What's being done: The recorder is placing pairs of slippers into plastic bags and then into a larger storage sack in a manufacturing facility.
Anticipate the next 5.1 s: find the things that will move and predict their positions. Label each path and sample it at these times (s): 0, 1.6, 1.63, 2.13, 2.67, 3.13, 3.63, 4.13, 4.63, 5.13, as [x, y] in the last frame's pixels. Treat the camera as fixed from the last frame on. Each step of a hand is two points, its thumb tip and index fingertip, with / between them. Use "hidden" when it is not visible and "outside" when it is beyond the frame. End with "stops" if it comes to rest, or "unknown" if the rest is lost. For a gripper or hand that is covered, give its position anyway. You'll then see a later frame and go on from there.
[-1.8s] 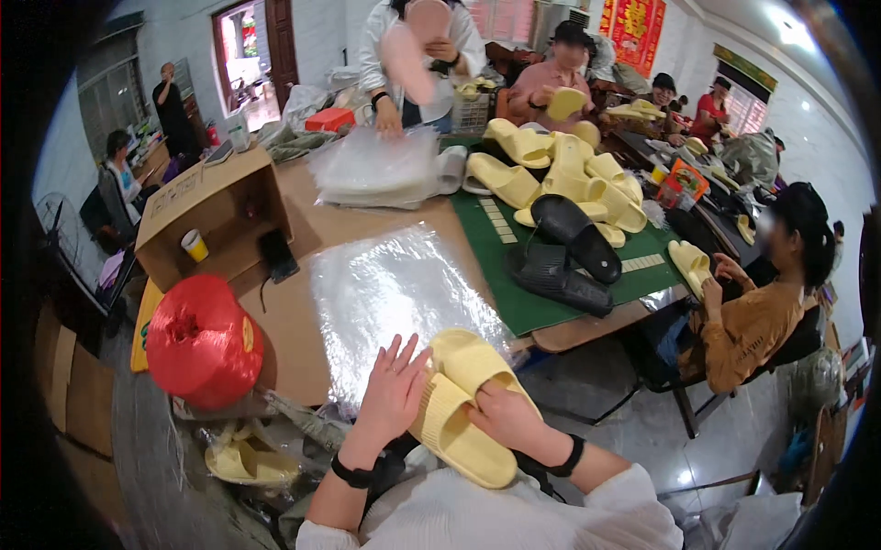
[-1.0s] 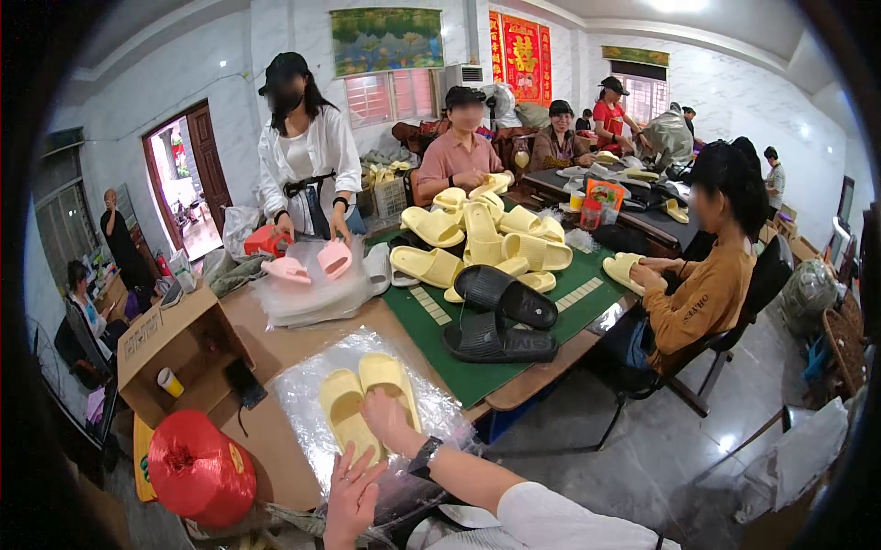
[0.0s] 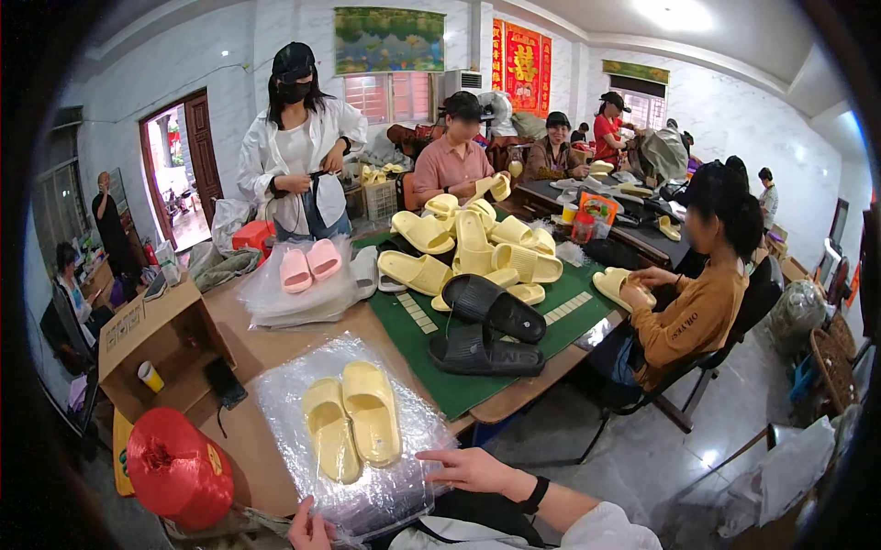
left hand: [317, 515]/[308, 500] [310, 494]/[315, 496] [306, 492]/[311, 495] [304, 478]/[315, 491] [310, 487]/[320, 496] [311, 486]/[320, 495] [312, 482]/[321, 490] [294, 470]/[306, 476] [321, 467]/[301, 445] [358, 470]/[333, 446]
right hand: [445, 479]/[423, 471] [432, 429]/[431, 425] [430, 426]/[430, 421] outside outside outside [450, 457]/[455, 435] [424, 419]/[430, 422] [410, 424]/[416, 400] [382, 447]/[385, 413]

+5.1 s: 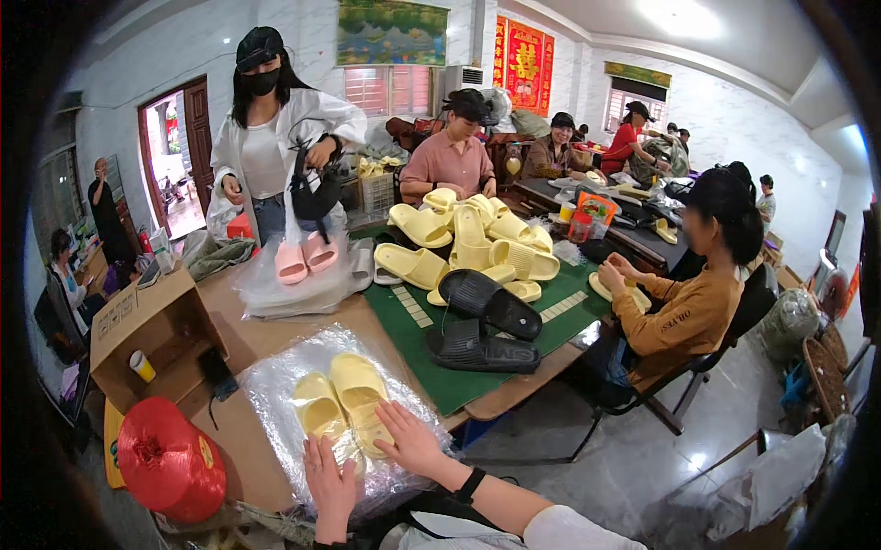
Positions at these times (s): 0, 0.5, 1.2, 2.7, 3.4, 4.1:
left hand: [351, 465]/[326, 440] [351, 464]/[322, 439] [348, 464]/[320, 441] [335, 463]/[286, 451] [336, 445]/[314, 436] [352, 483]/[346, 459]
right hand: [375, 441]/[379, 407] [375, 440]/[379, 408] [374, 441]/[378, 410] [375, 441]/[377, 412] [380, 441]/[384, 410] [382, 448]/[381, 431]

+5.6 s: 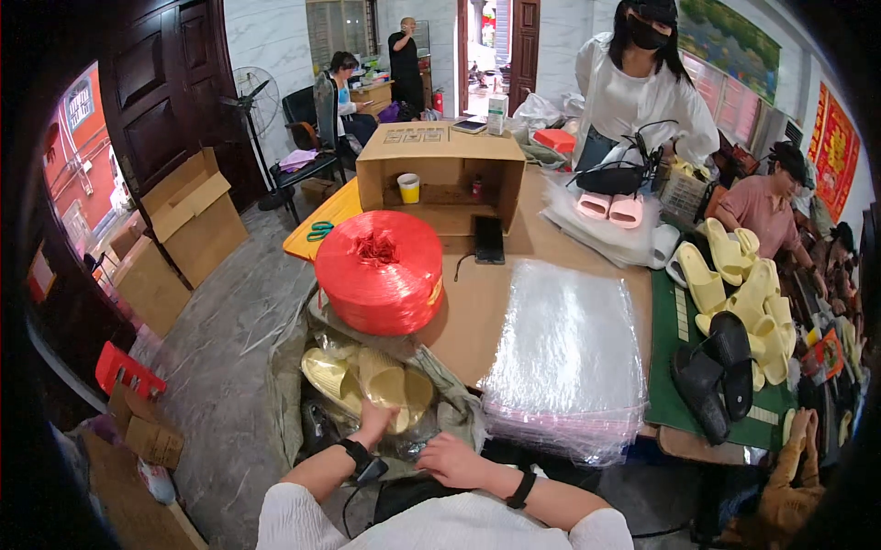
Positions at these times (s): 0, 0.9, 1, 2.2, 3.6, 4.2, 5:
pair of yellow slippers: [394, 389] [407, 403] stops
pair of black slippers: [716, 375] [716, 375] [720, 377] [689, 414] [656, 462] [591, 456] [585, 348]
left hand: [394, 410]/[387, 400] [508, 426]/[514, 380] [519, 423]/[527, 378] [549, 420]/[558, 377] [558, 412]/[561, 389] [561, 394]/[574, 379] [563, 433]/[589, 421]
right hand: [430, 474]/[419, 469] [704, 397]/[719, 384] [705, 395]/[723, 381] [699, 413]/[701, 417] [655, 485]/[667, 472] [593, 479]/[609, 481] [582, 352]/[592, 355]

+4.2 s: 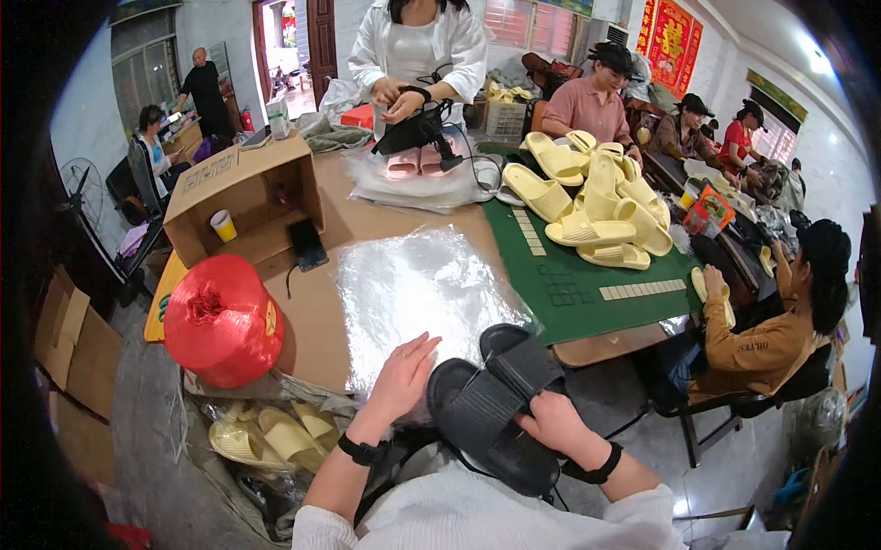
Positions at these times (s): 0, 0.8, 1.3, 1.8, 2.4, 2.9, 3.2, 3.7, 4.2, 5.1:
pair of black slippers: [498, 403] [440, 305] [436, 311] [436, 311] [447, 316] [446, 314] [445, 312] [444, 313] [446, 312] [486, 312]
clear plastic bag: [424, 309] [438, 319] [432, 323] [432, 327] [449, 322] [445, 323] [443, 320] [443, 321] [443, 318] [487, 316]
left hand: [432, 361]/[438, 341] [448, 399]/[468, 376] [385, 394]/[372, 357] [373, 393]/[384, 379] [389, 377]/[388, 384] [391, 358]/[384, 375] [420, 372]/[410, 344] [432, 377]/[411, 342] [429, 371]/[391, 339] [434, 398]/[438, 368]
right hand: [514, 422]/[532, 417] [439, 310]/[452, 308] [486, 385]/[487, 372] [522, 380]/[514, 375] [525, 345]/[526, 349] [466, 376]/[467, 347] [442, 385]/[440, 351] [470, 368]/[490, 332] unknown

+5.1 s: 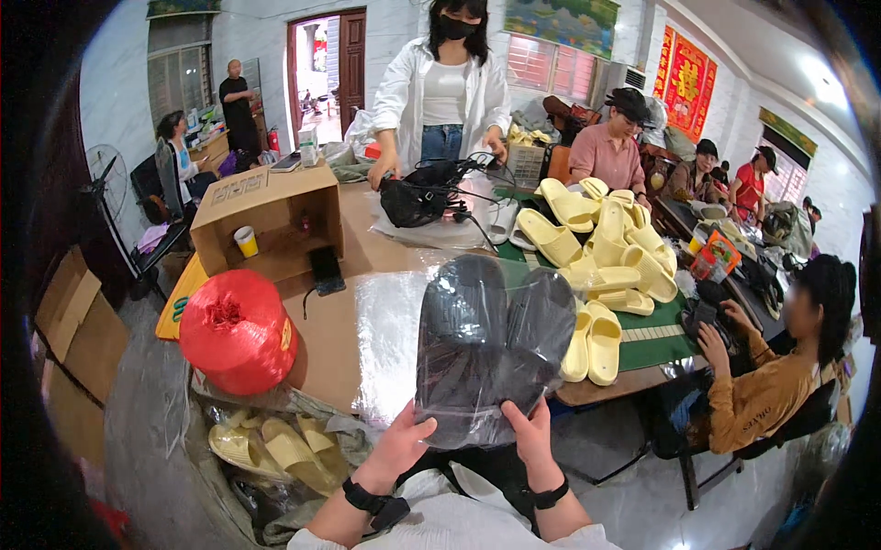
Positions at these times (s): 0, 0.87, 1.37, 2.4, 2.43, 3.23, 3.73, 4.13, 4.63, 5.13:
pair of black slippers: [489, 346] [230, 501] [255, 455] [212, 462] [214, 466] [243, 450] stops
clear plastic bag: [489, 349] [231, 504] [251, 456] [208, 462] [212, 465] [243, 450] stops
pair of yellow slippers: [591, 341] [591, 341] [591, 341] [591, 341] [591, 341] [591, 341] [576, 338] [572, 344] [565, 354] [534, 404]
left hand: [434, 423]/[440, 396] [243, 539]/[246, 528] [298, 455]/[304, 450] [210, 529]/[204, 522] [206, 537]/[201, 529] [342, 468]/[323, 431] [420, 403]/[411, 369] [420, 404]/[411, 370] [424, 402]/[415, 368] [433, 398]/[414, 358]
right hand: [502, 403]/[521, 379] [372, 505]/[350, 482] [383, 504]/[380, 499] [308, 484]/[268, 462] [304, 499]/[265, 480] [496, 411]/[492, 402] [566, 335]/[586, 340] [572, 338]/[581, 345] [566, 351]/[575, 357] [543, 411]/[545, 406]

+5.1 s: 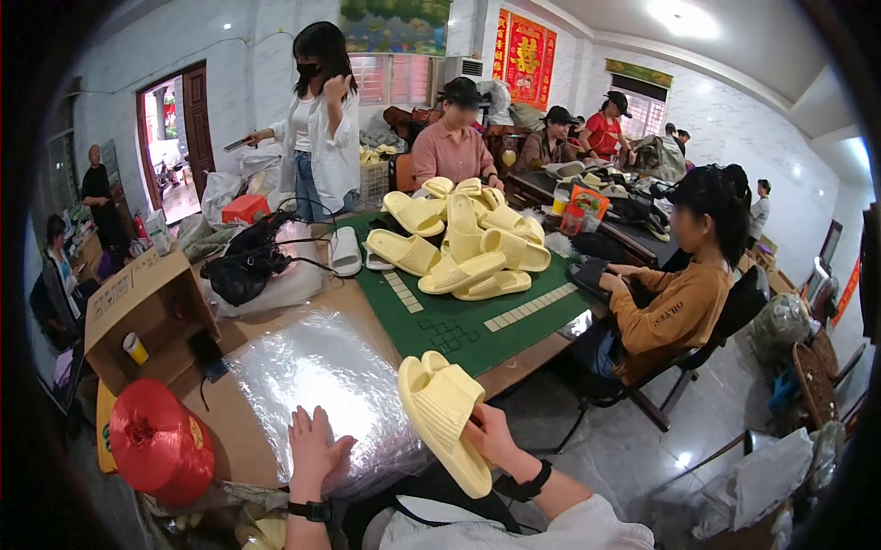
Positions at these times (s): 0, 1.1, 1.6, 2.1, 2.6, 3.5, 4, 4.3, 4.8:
pair of yellow slippers: [443, 415] [397, 459] [401, 446] [330, 390] [326, 390] [332, 394] stops
clear plastic bag: [328, 392] [318, 384] [315, 392] [319, 402] [331, 403] [333, 410] [337, 411] [333, 400] [333, 405]
left hand: [350, 443]/[317, 411] [343, 454]/[341, 431] [354, 445]/[359, 420] [365, 457]/[380, 433] [329, 479]/[322, 446] [304, 499]/[296, 482] [309, 510]/[305, 493] [300, 480]/[301, 488] [295, 447]/[298, 463]
right hand: [455, 418]/[456, 412] [410, 463]/[419, 456] [399, 450]/[414, 446] [348, 384]/[338, 389] [342, 432]/[335, 400] [430, 438]/[413, 424] [427, 442]/[421, 436] [423, 413]/[429, 412] [400, 396]/[410, 398]

